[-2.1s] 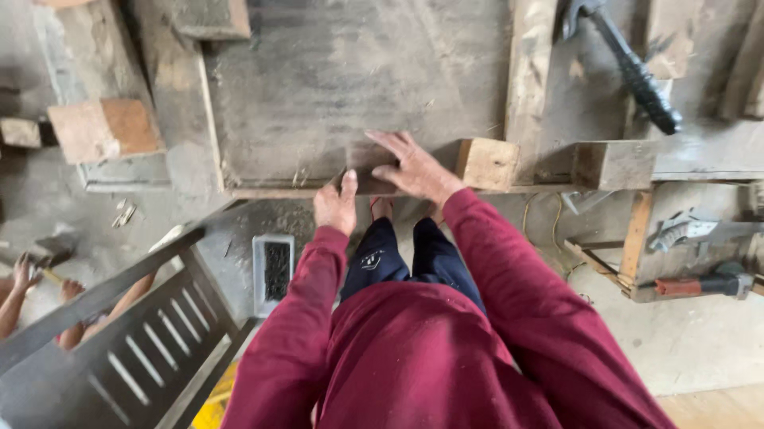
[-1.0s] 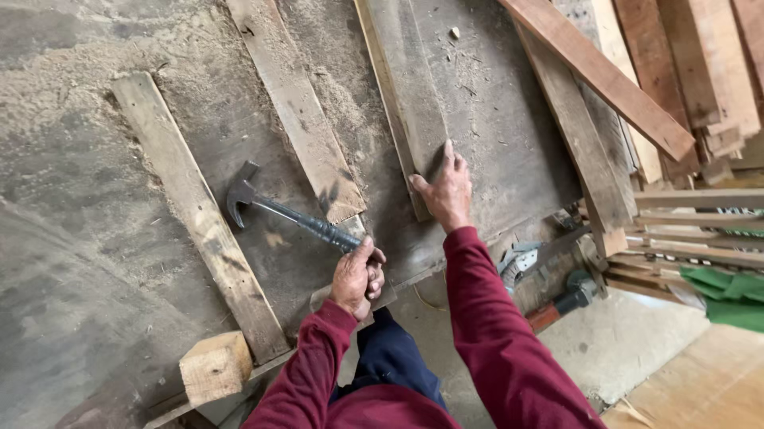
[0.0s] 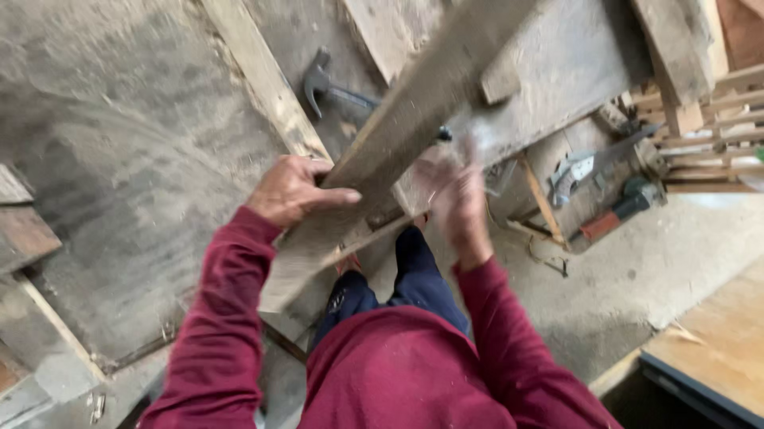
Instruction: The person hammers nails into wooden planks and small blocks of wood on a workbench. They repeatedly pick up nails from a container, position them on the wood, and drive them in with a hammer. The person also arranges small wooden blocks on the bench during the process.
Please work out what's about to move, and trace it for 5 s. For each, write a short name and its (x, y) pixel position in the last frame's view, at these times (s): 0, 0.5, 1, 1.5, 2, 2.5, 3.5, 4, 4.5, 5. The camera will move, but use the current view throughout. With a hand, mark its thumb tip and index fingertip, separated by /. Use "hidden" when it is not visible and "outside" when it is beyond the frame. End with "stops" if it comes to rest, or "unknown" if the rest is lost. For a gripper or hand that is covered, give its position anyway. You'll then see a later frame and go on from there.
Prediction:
claw hammer with black grip: (356, 101) (356, 101) (356, 101) (356, 101) (356, 101) (356, 101) (351, 142) (342, 118) (479, 256) (460, 268)
weathered grey wooden plank: (400, 131) (320, 264) (323, 260) (343, 251) (334, 254) (325, 261) (290, 281) (290, 281) (290, 281) (302, 266)
bunch of dark nails: hidden hidden hidden hidden hidden hidden (375, 249) (374, 249) (388, 234) (395, 190)
left hand: (350, 203)/(340, 187) (292, 268)/(275, 263) (438, 247)/(399, 186) (423, 231)/(394, 187) (425, 227)/(395, 191) (426, 230)/(396, 189) (352, 232)/(373, 226) (370, 234)/(373, 227) (388, 216)/(392, 215) (417, 189)/(412, 182)
right hand: (468, 176)/(469, 136) (452, 192)/(452, 185) (444, 230)/(444, 185) (436, 220)/(424, 169) (433, 226)/(422, 172) (434, 226)/(420, 175) (432, 178)/(424, 165) (385, 147)/(388, 134) (463, 298)/(471, 296) (450, 309)/(455, 307)

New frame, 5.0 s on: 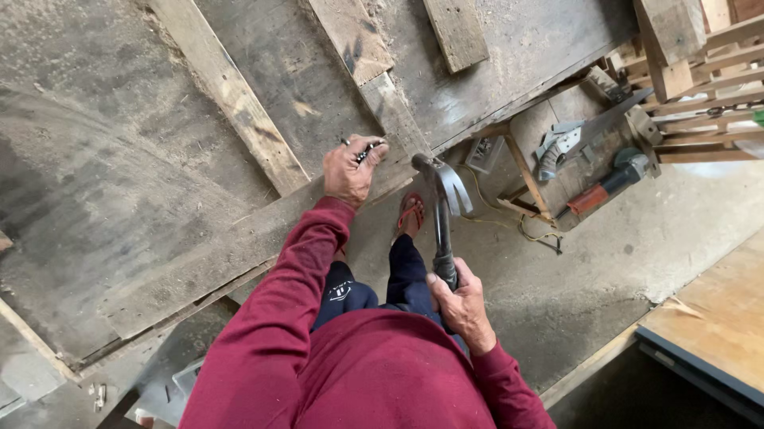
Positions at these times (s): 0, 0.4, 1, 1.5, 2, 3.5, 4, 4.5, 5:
claw hammer with black grip: (443, 232) (436, 224) (439, 217) (480, 184) (541, 169) (468, 213) (452, 247) (387, 286) (393, 286)
weathered grey wooden plank: (263, 238) (251, 244) (240, 246) (234, 247) (237, 251) (234, 248) (247, 244) (250, 246) (253, 248)
bunch of dark nails: (364, 153) (366, 163) (374, 165) (332, 147) (321, 145) (317, 143) (336, 154) (359, 175) (349, 173)
left hand: (387, 150)/(383, 143) (384, 158)/(382, 148) (384, 162)/(385, 154) (339, 138)/(339, 127) (323, 139)/(326, 140) (321, 132)/(324, 135) (346, 141)/(346, 145) (372, 169)/(367, 164) (364, 166)/(360, 172)
right hand: (429, 275)/(435, 273) (436, 263)/(438, 257) (443, 255)/(444, 256) (472, 238)/(468, 247) (508, 227)/(499, 242) (433, 239)/(435, 246) (445, 285)/(441, 291) (384, 307)/(373, 318) (390, 306)/(378, 320)

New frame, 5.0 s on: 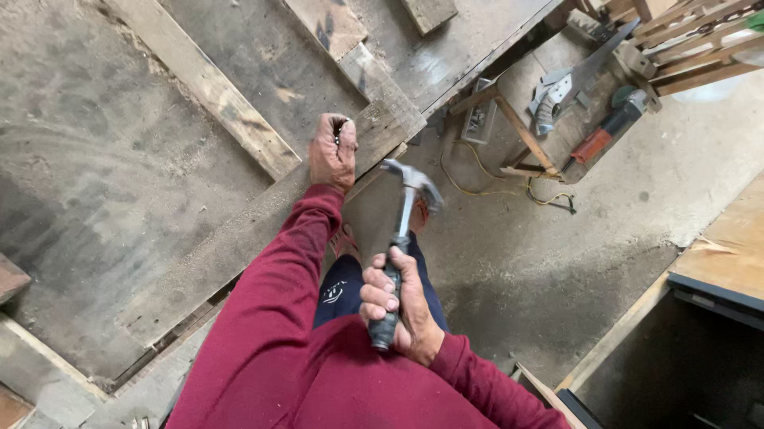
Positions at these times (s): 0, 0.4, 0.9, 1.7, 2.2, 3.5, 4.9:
claw hammer with black grip: (400, 238) (398, 243) (420, 206) (422, 198) (420, 200) (679, 282) (425, 189)
weathered grey wooden plank: (257, 229) (257, 235) (253, 224) (253, 224) (253, 224) (252, 225) (240, 251)
bunch of dark nails: (337, 132) (338, 138) (334, 140) (323, 139) (342, 137) (307, 136) (292, 184)
left hand: (350, 121)/(348, 130) (350, 123)/(348, 128) (362, 133)/(359, 133) (322, 116)/(319, 127) (360, 136)/(356, 126) (311, 123)/(307, 120) (295, 168)/(302, 175)
right hand: (399, 253)/(389, 267) (399, 251)/(390, 266) (412, 251)/(414, 254) (413, 233)/(420, 237) (417, 228)/(421, 237) (510, 277)/(486, 258) (413, 235)/(423, 237)

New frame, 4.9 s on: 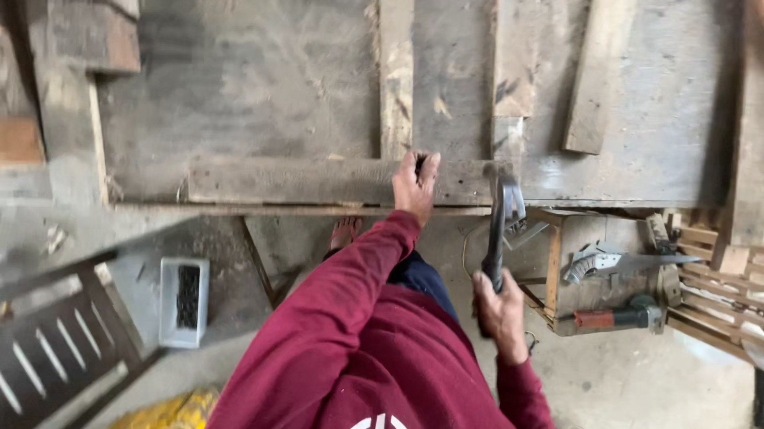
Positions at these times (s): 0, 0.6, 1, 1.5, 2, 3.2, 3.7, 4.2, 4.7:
claw hammer with black grip: (495, 244) (391, 98) (408, 97) stops
weathered grey wooden plank: (344, 181) (320, 172) (320, 172) (320, 172) (320, 172) (349, 166) (347, 167) stops
left hand: (435, 155)/(431, 163) (313, 202)/(291, 196) (255, 213)/(220, 203) (246, 197)/(204, 191) (169, 197)/(116, 178) (350, 194)/(339, 140) (350, 195)/(340, 142) stops
right hand: (478, 274)/(482, 280) (410, 136)/(421, 114) (370, 188)/(373, 189) (273, 179)/(260, 193) (287, 204)/(288, 210) (366, 195)/(368, 147) (367, 200)/(368, 146) (426, 206)/(426, 204) (511, 144)/(497, 144)

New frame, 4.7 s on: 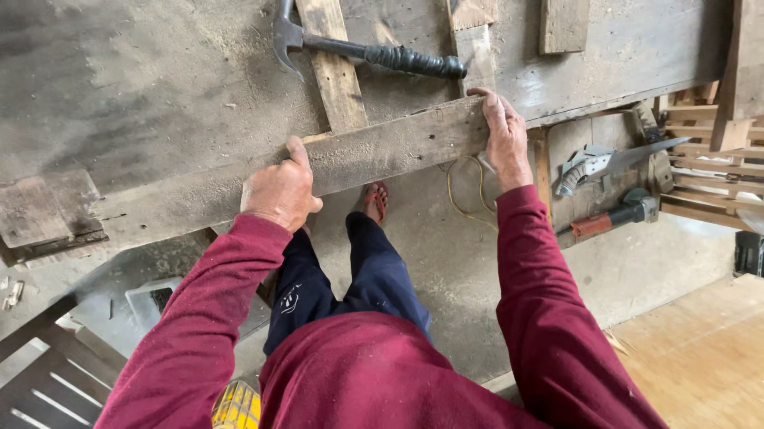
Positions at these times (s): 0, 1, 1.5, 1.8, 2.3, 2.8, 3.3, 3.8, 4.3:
claw hammer with black grip: (368, 54) (368, 54) (368, 54) (368, 54) (368, 54) (368, 54) (368, 54) (335, 46) (370, 207)
weathered grey wooden plank: (298, 170) (250, 196) (252, 186) (255, 179) (259, 177) (258, 171) (259, 175) (267, 177) (267, 177)
left hand: (318, 201)/(287, 135) (286, 220)/(293, 216) (258, 183)/(242, 130) (261, 169)/(249, 135) (264, 163)/(250, 140) (262, 168)/(250, 133) (301, 202)/(258, 138) (224, 201)/(252, 180) (238, 189)/(253, 192)
right hand: (492, 100)/(474, 101) (315, 193)/(299, 158) (317, 201)/(277, 141) (318, 195)/(280, 139) (318, 194)/(283, 139) (317, 192)/(282, 132) (316, 200)/(285, 123) (380, 73)/(388, 46) (364, 268)/(365, 259)

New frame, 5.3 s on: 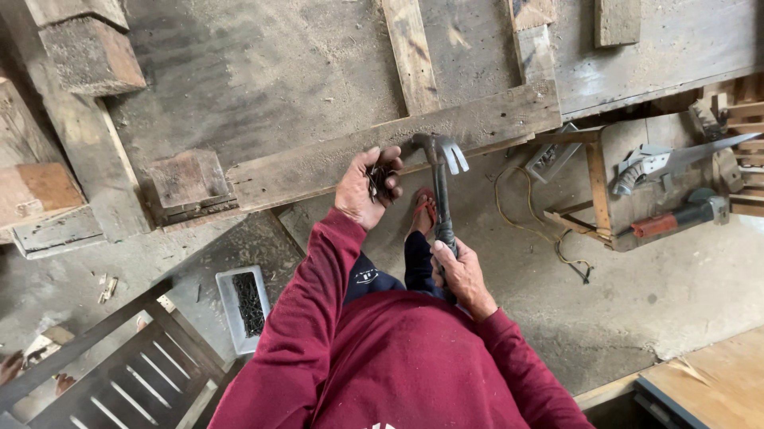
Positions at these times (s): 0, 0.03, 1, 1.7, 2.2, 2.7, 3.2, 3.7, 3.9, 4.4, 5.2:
claw hammer with black grip: (442, 209) (442, 209) (457, 205) (463, 201) (469, 203) (505, 195) (586, 166) (508, 168) (509, 186) (454, 196) (460, 206)
weathered grey wooden plank: (392, 145) (392, 145) (392, 145) (392, 145) (392, 145) (376, 147) (370, 142) (374, 148) (374, 147) (388, 143) (388, 143)
bunch of dark nails: (378, 180) (379, 179) (382, 142) (391, 149) (389, 146) (370, 113) (354, 108) (352, 113) (351, 117) hidden hidden
left hand: (372, 149)/(391, 151) (374, 149)/(391, 151) (405, 139)/(407, 136) (409, 144)/(409, 133) (403, 142)/(406, 133) (373, 104)/(372, 101) (360, 96)/(360, 100) (361, 103)/(362, 100) (357, 104)/(361, 100) (392, 135)/(396, 133) (366, 120)/(362, 114)
right hand: (437, 242)/(435, 250) (437, 242)/(435, 250) (452, 239)/(452, 241) (457, 243)/(457, 242) (462, 247)/(462, 244) (487, 246)/(483, 241) (554, 224)/(530, 216) (481, 229)/(487, 238) (461, 223)/(464, 225) (453, 232)/(458, 241) (460, 245)/(463, 249)

